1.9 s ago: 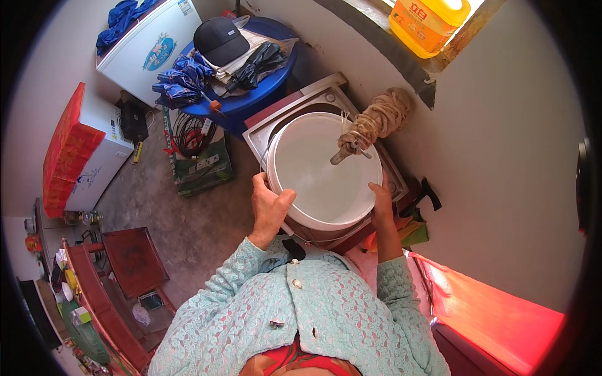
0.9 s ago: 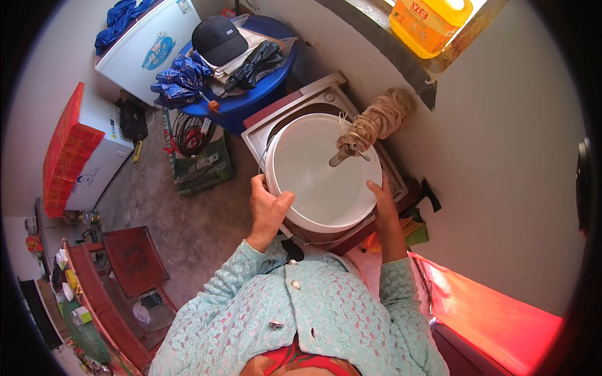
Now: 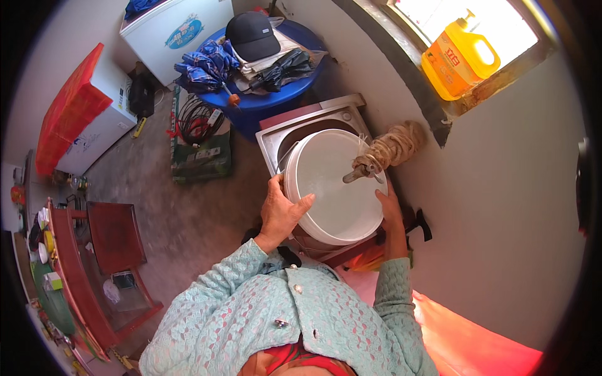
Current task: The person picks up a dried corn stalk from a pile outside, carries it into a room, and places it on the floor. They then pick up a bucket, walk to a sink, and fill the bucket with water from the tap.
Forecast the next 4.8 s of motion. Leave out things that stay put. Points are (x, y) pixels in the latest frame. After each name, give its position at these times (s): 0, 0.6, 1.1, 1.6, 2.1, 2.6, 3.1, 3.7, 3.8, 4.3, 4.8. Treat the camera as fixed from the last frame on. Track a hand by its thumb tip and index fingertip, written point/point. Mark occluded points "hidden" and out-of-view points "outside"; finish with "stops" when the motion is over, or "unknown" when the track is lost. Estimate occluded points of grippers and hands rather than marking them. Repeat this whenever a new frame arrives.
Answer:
white plastic bucket: (334, 189) (334, 190) (335, 190) (317, 185) (317, 182) stops
left hand: (312, 198)/(283, 178) (272, 184)/(282, 187) (272, 181)/(280, 185) (255, 173)/(265, 180) (249, 140)/(251, 147) (274, 158)/(272, 145) (275, 159)/(268, 153) stops
right hand: (375, 191)/(378, 178) (377, 194)/(379, 180) (376, 195)/(377, 182) (362, 194)/(366, 179) (361, 195)/(366, 180) (359, 191)/(365, 177) (372, 189)/(383, 180) (380, 183)/(385, 183) stops

